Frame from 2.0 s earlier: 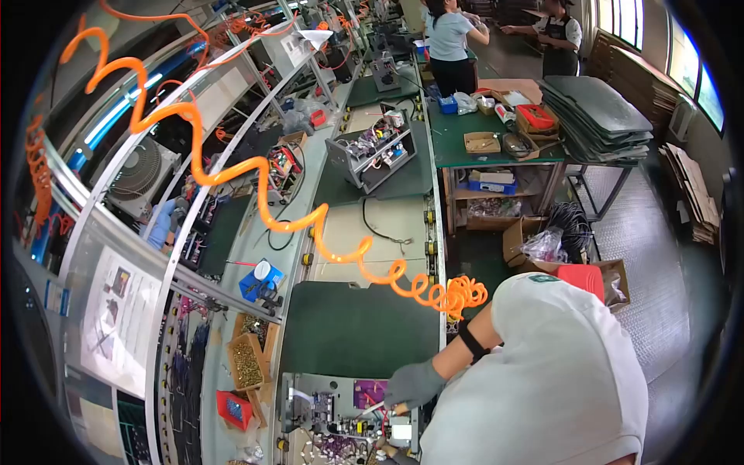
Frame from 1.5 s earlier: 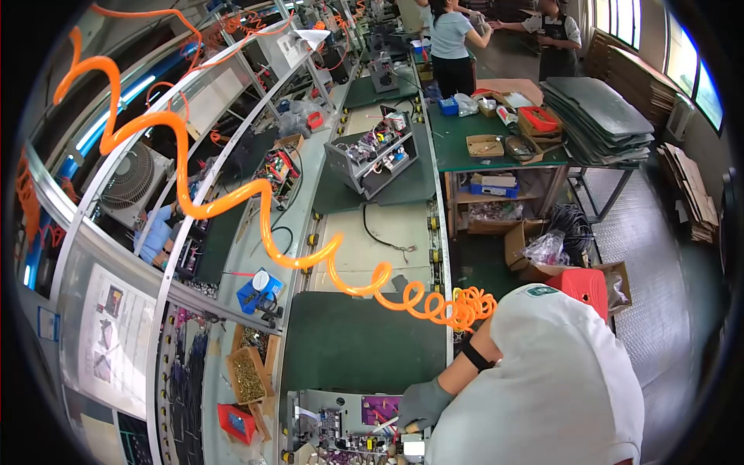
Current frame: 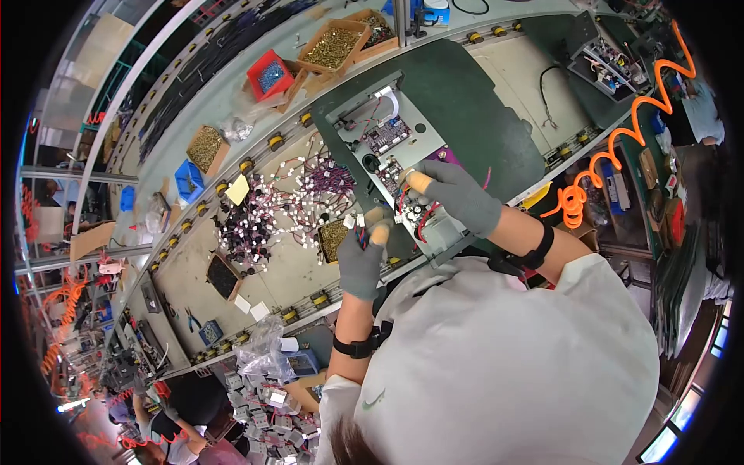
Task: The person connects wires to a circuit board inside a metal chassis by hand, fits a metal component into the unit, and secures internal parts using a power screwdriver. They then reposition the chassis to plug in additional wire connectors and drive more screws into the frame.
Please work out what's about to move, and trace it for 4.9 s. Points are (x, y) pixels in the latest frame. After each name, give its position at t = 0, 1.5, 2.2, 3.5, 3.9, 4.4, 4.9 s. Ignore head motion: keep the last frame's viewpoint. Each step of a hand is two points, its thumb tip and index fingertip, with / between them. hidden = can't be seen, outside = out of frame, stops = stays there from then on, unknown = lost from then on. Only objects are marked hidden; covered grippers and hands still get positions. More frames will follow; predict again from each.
long red-blue wire harness with white connectors: (362, 236) (388, 227) hidden (370, 226) (364, 232) (329, 260) (322, 264)
short twisted wire harness with white connectors: (353, 228) (391, 220) hidden (377, 216) (378, 207) (384, 173) (384, 160)
left hand: (382, 228)/(377, 217) (388, 238)/(383, 219) (391, 242)/(397, 244) (382, 221)/(383, 218) (373, 229)/(372, 226) (336, 255)/(340, 253) (329, 261)/(333, 255)
right hand: (410, 181)/(405, 186) (409, 198)/(407, 189) (413, 219)/(411, 207) (418, 194)/(406, 182) (392, 201)/(390, 194) (389, 174)/(391, 166) (385, 157)/(387, 154)

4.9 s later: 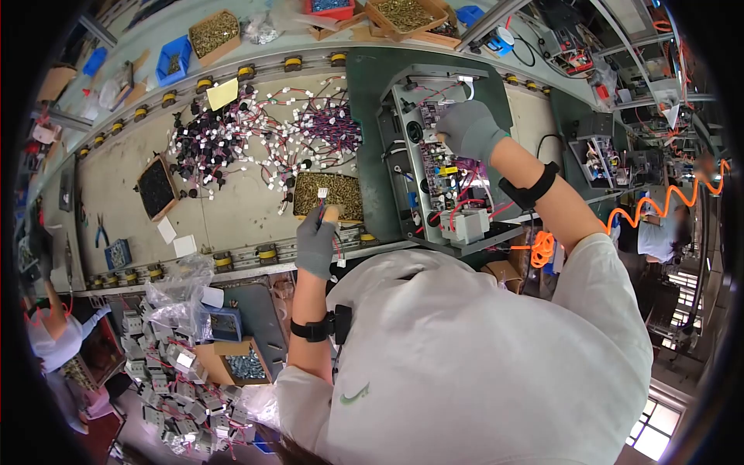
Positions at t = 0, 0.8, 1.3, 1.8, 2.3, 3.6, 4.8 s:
long red-blue wire harness with white connectors: (321, 213) (317, 213) (313, 215) (306, 216) (308, 214) (307, 213) (383, 186)
red transformer lead with white plug: (462, 196) (462, 196) (462, 196) (462, 196) (462, 196) (462, 196) (422, 195)
left hand: (334, 211)/(336, 207) (329, 209)/(331, 211) (323, 211)/(328, 209) (319, 212)/(325, 211) (320, 213)/(325, 210) (318, 212)/(323, 208) (415, 201)/(405, 176)
right hand: (445, 134)/(444, 132) (437, 138)/(441, 131) (440, 135)/(439, 125) (476, 139)/(472, 135) (457, 123)/(451, 115) (460, 122)/(454, 118) (445, 209)/(432, 192)

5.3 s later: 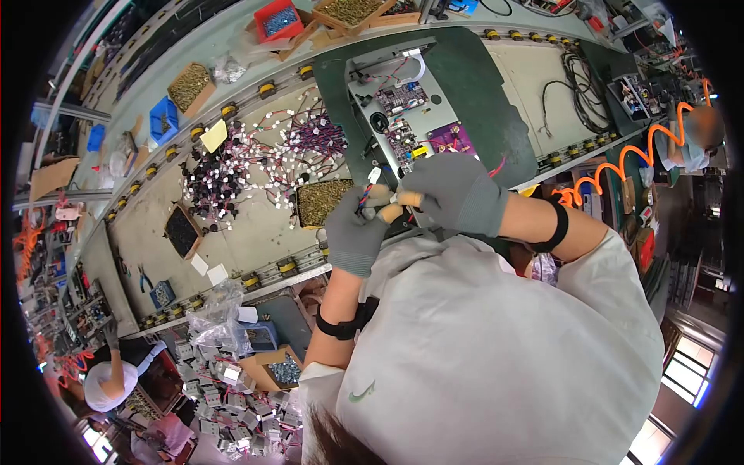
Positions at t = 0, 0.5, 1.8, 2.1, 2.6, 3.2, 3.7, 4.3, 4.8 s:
long red-blue wire harness with white connectors: (365, 198) (364, 200) (388, 189) (390, 186) (398, 182) stops
red transformer lead with white plug: (396, 200) (433, 180) (467, 193) (470, 193) (484, 199) (485, 199) (486, 199) (484, 194) (486, 192)
left hand: (394, 206)/(376, 188) (382, 204)/(380, 195) (405, 191)/(395, 179) (406, 191)/(398, 180) (411, 186)/(406, 182) stops
right hand: (417, 194)/(411, 183) (446, 162)/(445, 155) (462, 178)/(469, 173) (462, 176)/(469, 174) (465, 177)/(476, 175) (467, 173)/(474, 174) (469, 178)/(473, 178) (466, 171)/(474, 163) (467, 174)/(474, 159)

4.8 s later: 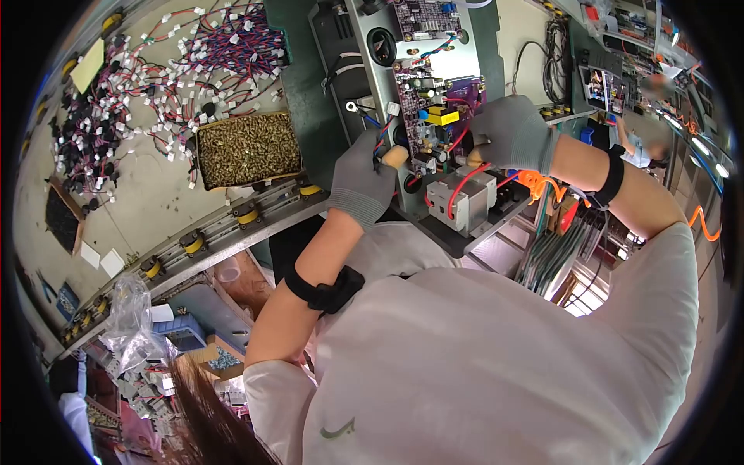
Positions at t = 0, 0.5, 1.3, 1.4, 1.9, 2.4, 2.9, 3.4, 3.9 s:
long red-blue wire harness with white connectors: (381, 142) (384, 137) (373, 143) (372, 142) (376, 141) (376, 139) (377, 147) (488, 184) (460, 215)
red transformer lead with white plug: (468, 163) (466, 163) (455, 155) (453, 156) (449, 167) (445, 165) (448, 162) hidden hidden
left hand: (391, 158)/(382, 139) (388, 158)/(379, 135) (393, 151)/(378, 134) (391, 153)/(378, 134) (384, 155)/(376, 134) (384, 155)/(378, 137) (388, 160)/(373, 141) (471, 223)/(464, 192) (459, 224)/(437, 190)
right hand: (476, 156)/(491, 140) (476, 149)/(487, 139) (472, 157)/(464, 143) (471, 157)/(463, 145) (465, 159)/(462, 147) (460, 154)/(459, 145) (460, 159)/(464, 146) (531, 218)/(494, 190) (497, 219)/(499, 209)

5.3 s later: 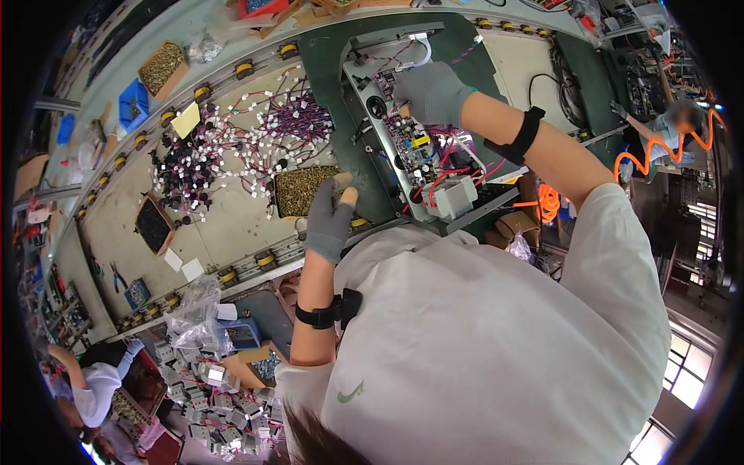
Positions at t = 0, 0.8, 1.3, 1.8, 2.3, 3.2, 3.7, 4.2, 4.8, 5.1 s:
long red-blue wire harness with white connectors: (456, 60) (449, 56) (438, 90) (434, 109) (426, 118) (435, 115) (425, 111) (429, 108) stops
left hand: (352, 193)/(347, 180) (346, 194)/(347, 182) (364, 191)/(365, 180) (372, 191)/(373, 182) (375, 187)/(375, 180) (381, 194)/(381, 186) (370, 206)/(371, 194) (365, 209)/(365, 199) stops
right hand: (413, 108)/(409, 102) (409, 104)/(408, 82) (487, 99)/(478, 92) (490, 142)/(479, 138) (481, 160)/(467, 150) (476, 151)/(471, 145) (482, 153)/(479, 147) (484, 148)/(479, 146) stops

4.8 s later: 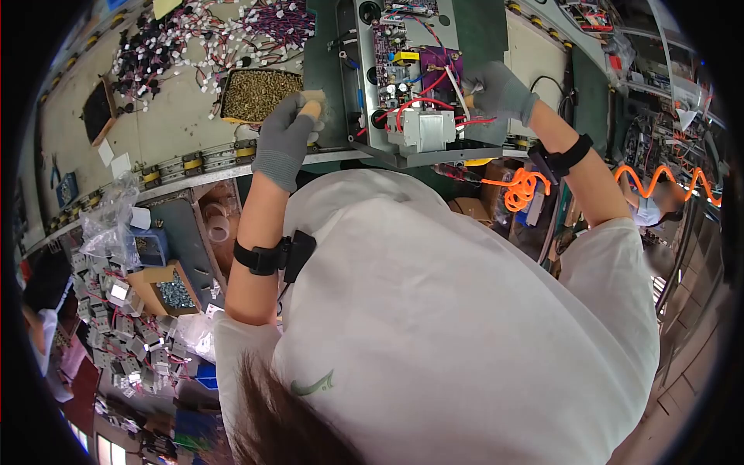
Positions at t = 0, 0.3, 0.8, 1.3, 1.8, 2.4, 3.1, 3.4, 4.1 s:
left hand: (310, 110)/(317, 97) (310, 112)/(316, 98) (367, 127)/(364, 113) (377, 150)/(380, 134) (379, 159)/(381, 137) (379, 152)/(382, 137) (378, 143)/(383, 136) stops

